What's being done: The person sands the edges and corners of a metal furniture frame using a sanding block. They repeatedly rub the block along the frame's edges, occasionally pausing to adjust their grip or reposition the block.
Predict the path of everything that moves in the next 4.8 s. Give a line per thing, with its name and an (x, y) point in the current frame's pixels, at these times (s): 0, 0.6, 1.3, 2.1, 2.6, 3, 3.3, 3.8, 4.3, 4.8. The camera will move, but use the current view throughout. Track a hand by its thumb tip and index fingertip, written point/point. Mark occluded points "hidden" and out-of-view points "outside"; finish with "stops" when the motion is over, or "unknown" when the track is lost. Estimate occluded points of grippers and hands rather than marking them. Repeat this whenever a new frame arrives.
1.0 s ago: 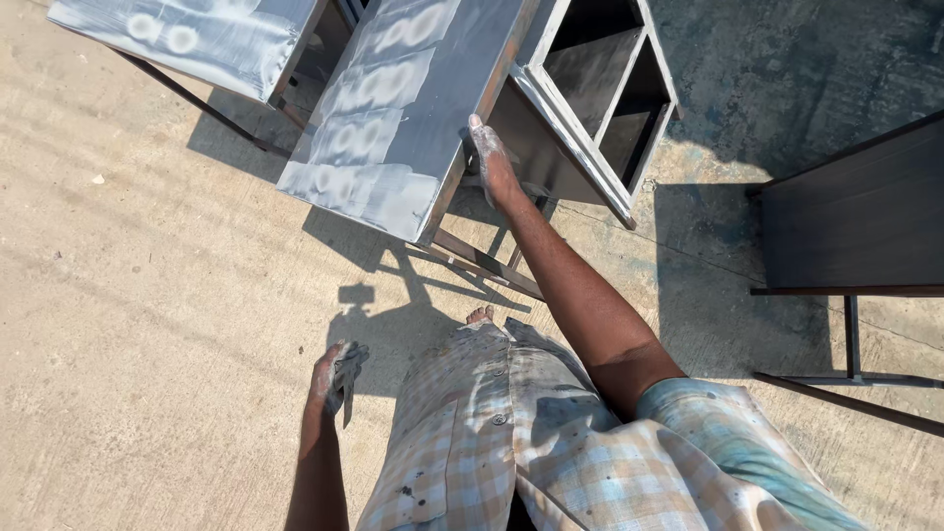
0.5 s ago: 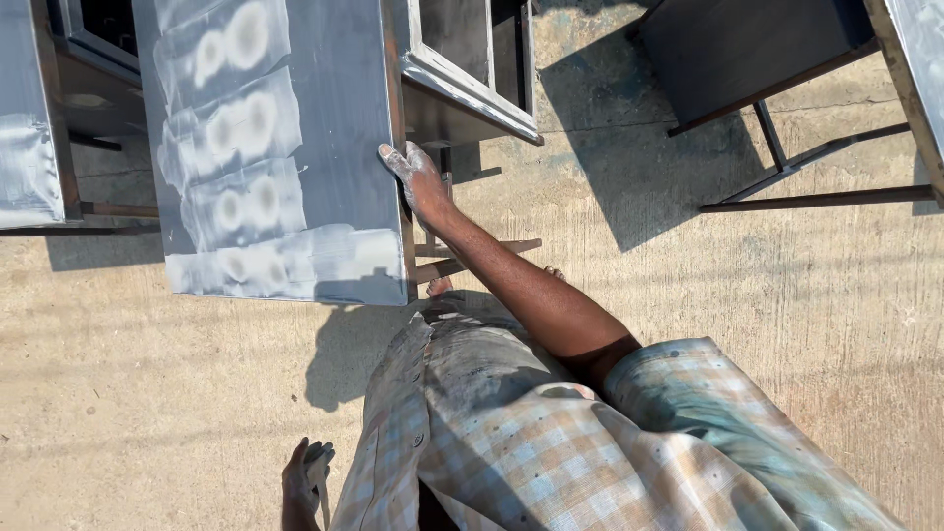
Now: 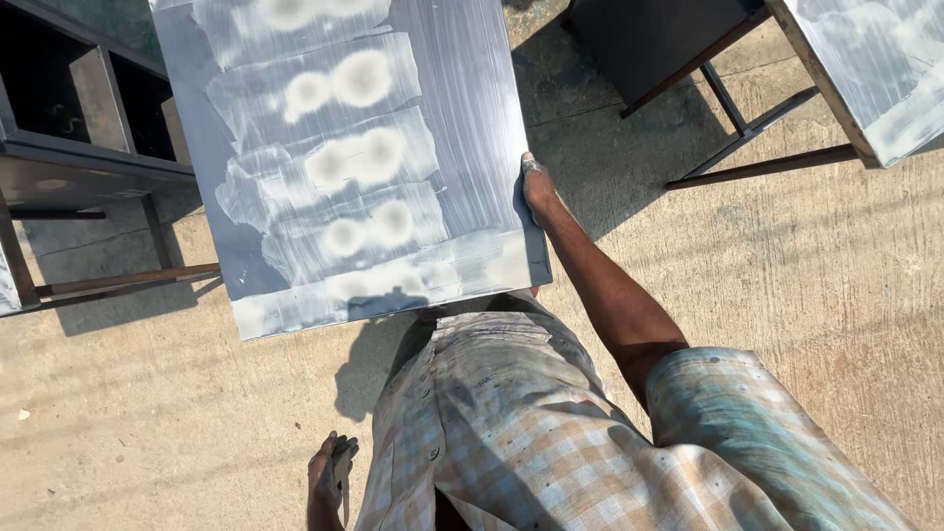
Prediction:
grey metal desk with putty patches: (354, 148) (357, 125) (357, 125) hidden hidden hidden hidden hidden hidden hidden
putty-covered metal scraper blades: (344, 476) (338, 389) (559, 288) outside outside outside outside outside outside outside
left hand: (333, 426)/(346, 429) (340, 354)/(342, 358) (596, 241)/(586, 240) outside outside outside outside outside outside outside
right hand: (530, 152)/(522, 171) (638, 297)/(645, 303) (630, 477)/(633, 481) (928, 397)/(922, 393) outside outside outside outside outside outside

